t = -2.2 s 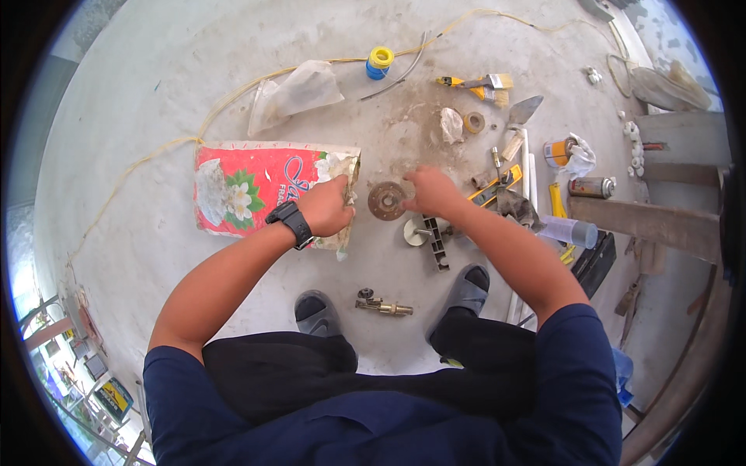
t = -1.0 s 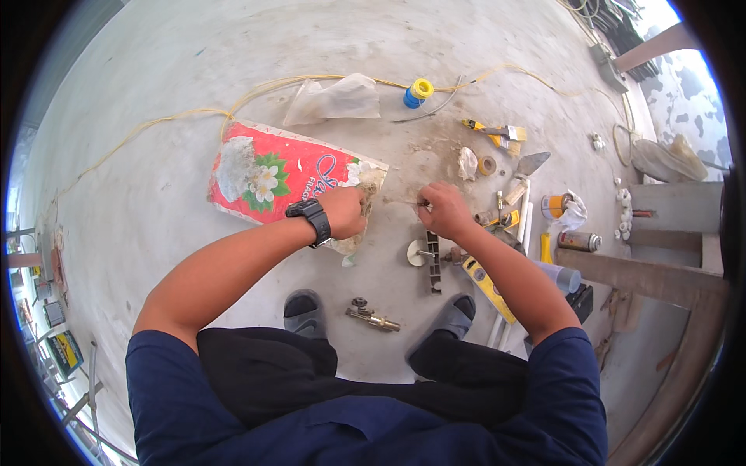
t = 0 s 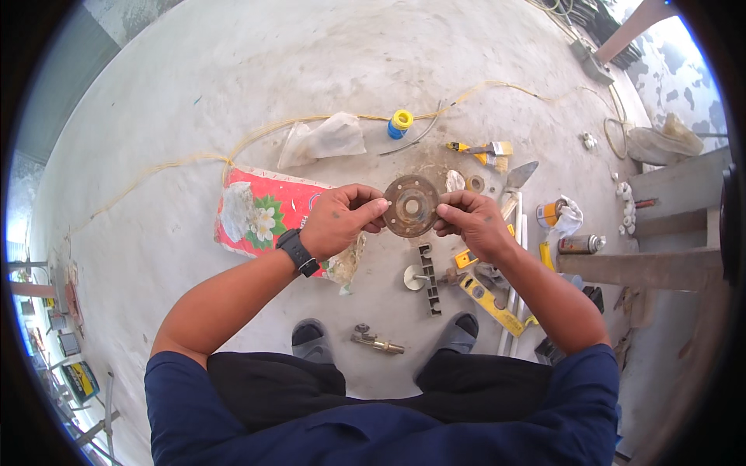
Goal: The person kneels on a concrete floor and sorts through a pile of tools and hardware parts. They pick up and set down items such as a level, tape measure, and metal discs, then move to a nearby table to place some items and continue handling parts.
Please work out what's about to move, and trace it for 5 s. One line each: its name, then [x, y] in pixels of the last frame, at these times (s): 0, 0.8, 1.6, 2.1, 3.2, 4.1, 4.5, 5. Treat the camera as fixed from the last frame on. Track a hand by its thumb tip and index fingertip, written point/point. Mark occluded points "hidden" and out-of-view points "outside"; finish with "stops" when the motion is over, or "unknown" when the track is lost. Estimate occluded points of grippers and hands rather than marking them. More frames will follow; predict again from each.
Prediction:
rusty perforated disc with raised hub: [411, 206] [407, 212] [404, 214] [403, 213] [488, 268] hidden hidden hidden
left hand: [383, 202]/[386, 201] [380, 208]/[385, 204] [375, 213]/[378, 210] [374, 221]/[376, 211] [478, 291]/[421, 258] unknown
right hand: [443, 207]/[435, 204] [432, 218]/[427, 212] stops

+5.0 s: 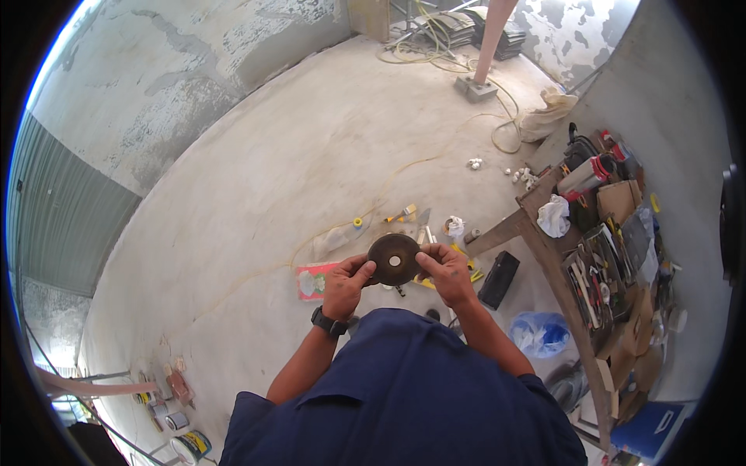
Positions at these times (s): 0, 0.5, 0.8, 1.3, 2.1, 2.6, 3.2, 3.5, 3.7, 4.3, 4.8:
rusty perforated disc with raised hub: hidden hidden [416, 262] [426, 266] [416, 268] [414, 268] [403, 274] [404, 282] [425, 289] [433, 297] [405, 328]
dark brown flat cutting disc: [395, 260] [412, 263] [416, 267] [427, 266] [417, 268] [414, 268] [404, 274] [408, 285] [430, 294] [543, 363] [518, 404]
left hand: [370, 263]/[373, 256] [386, 262]/[388, 254] [388, 257]/[393, 241] [406, 269]/[404, 246] [397, 271]/[395, 250] [394, 273]/[392, 249] [385, 279]/[382, 257] [392, 283]/[393, 268] [408, 282]/[413, 275] [424, 288]/[425, 288] [396, 315]/[401, 314]
right hand: [419, 255]/[417, 254] [436, 268]/[435, 263] [442, 285]/[440, 280] [451, 281]/[454, 269] [440, 275]/[439, 264] [437, 276]/[437, 264] [427, 283]/[428, 272] [428, 287]/[425, 280] [450, 296]/[444, 294] [543, 371]/[541, 372] [527, 412]/[518, 409]

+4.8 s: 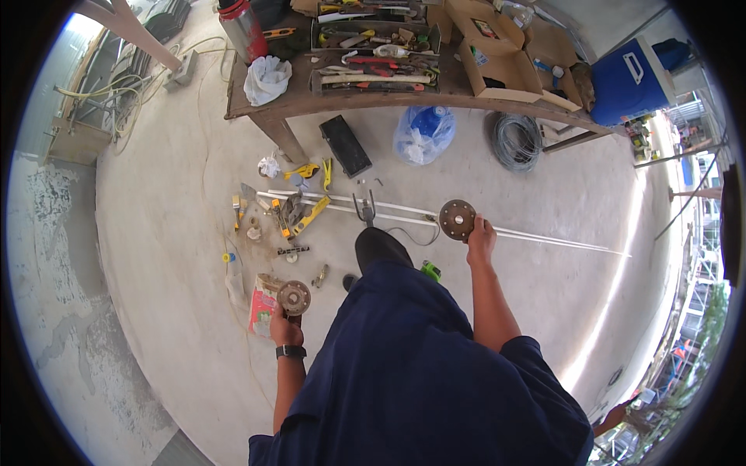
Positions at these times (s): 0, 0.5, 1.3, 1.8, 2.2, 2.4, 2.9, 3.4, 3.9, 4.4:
rusty perforated disc with raised hub: [294, 298] [319, 236] [440, 68] [413, 66] [429, 48] [424, 46] [423, 51] [422, 45] [421, 53] [422, 40]
dark brown flat cutting disc: [458, 220] [461, 118] [495, 5] outside outside stops
left hand: [273, 302]/[279, 294] [308, 238]/[309, 238] [429, 68]/[430, 69] [405, 64]/[405, 67] [423, 44]/[420, 49] [417, 41]/[414, 47] [416, 46]/[414, 54] [415, 40]/[412, 47] [413, 48]/[412, 56] [415, 36]/[414, 42]
right hand: [477, 215]/[468, 221] [476, 110]/[474, 119] [501, 13]/[501, 16] outside outside outside outside outside outside outside

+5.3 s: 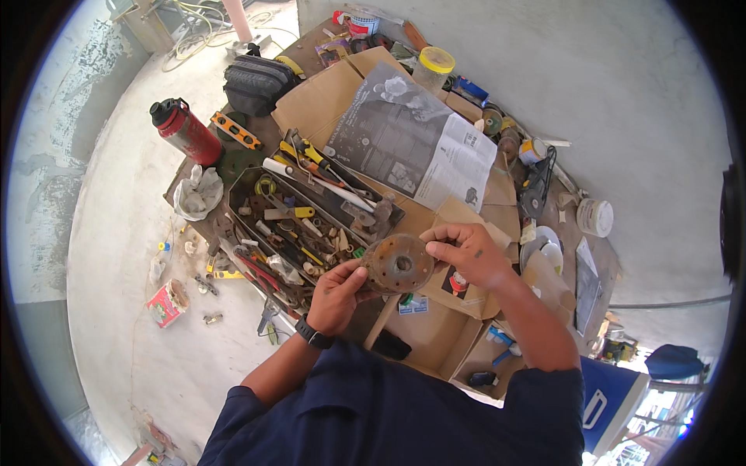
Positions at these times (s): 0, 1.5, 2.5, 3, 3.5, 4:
rusty perforated disc with raised hub: [379, 275] hidden hidden hidden [323, 317] [319, 318]
gray rust-speckled cutting disc: [401, 263] [376, 315] [346, 316] [331, 315] [314, 327] hidden
left hand: [359, 268]/[373, 260] [349, 300]/[358, 291] [334, 307]/[341, 297] [334, 318]/[337, 286] [308, 333]/[339, 288] [290, 333]/[341, 289]
right hand: [429, 246]/[422, 242] [408, 303]/[404, 296] [381, 321]/[379, 298] [354, 329]/[357, 302] [325, 353]/[332, 315] [321, 355]/[321, 321]

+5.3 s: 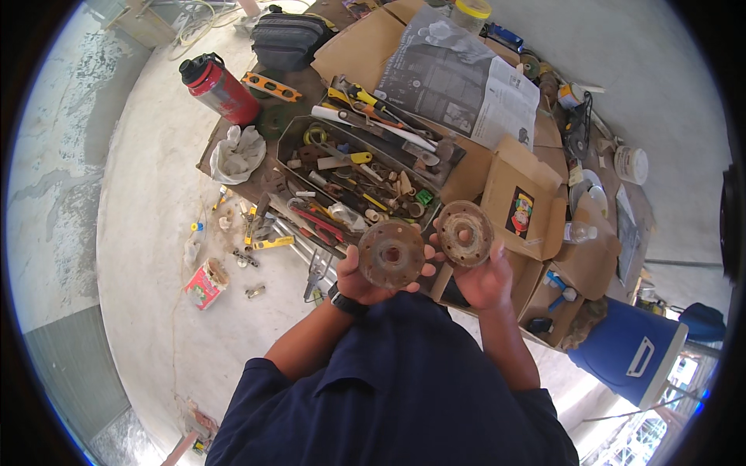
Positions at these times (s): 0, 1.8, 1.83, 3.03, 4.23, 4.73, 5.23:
rusty perforated disc with raised hub: [464, 234] [411, 247] [413, 243] hidden hidden hidden hidden
gray rust-speckled cutting disc: [392, 254] [408, 243] [411, 239] [409, 252] [399, 245] [379, 251] [321, 285]
left hand: [344, 244]/[415, 227] [433, 269]/[409, 216] [434, 268]/[409, 216] [419, 252]/[404, 240] [411, 252]/[391, 228] [361, 250]/[367, 230] [298, 282]/[306, 270]
right hand: [507, 239]/[457, 212] [431, 243]/[416, 250] [431, 244]/[417, 251] [524, 71]/[528, 77] [541, 66]/[540, 69] [561, 81]/[565, 82] [398, 272]/[398, 245]

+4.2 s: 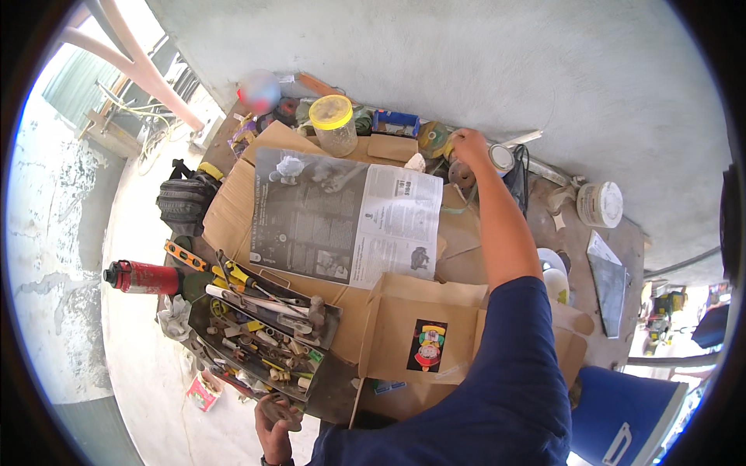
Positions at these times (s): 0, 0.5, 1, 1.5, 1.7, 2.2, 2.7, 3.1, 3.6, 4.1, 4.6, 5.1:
gray rust-speckled cutting disc: [280, 411] [276, 408] [247, 425] outside outside [259, 463] [238, 416] [214, 395] [218, 373] [211, 378] [212, 382] hidden
left hand: [287, 418]/[275, 395] [257, 411]/[267, 390] [228, 425]/[236, 413] outside/[300, 465] outside outside outside [206, 447]/[211, 449] [218, 385]/[214, 380] [206, 398]/[199, 388] [205, 392]/[198, 381] [205, 392]/[198, 380]
right hand: [452, 137]/[453, 139] [458, 169]/[468, 164] [276, 434]/[271, 416] outside outside [259, 462]/[259, 457] [237, 416]/[241, 413] [214, 395]/[218, 392] [218, 372]/[220, 370] [209, 375]/[209, 373] [209, 377]/[211, 377] [201, 385]/[201, 386]

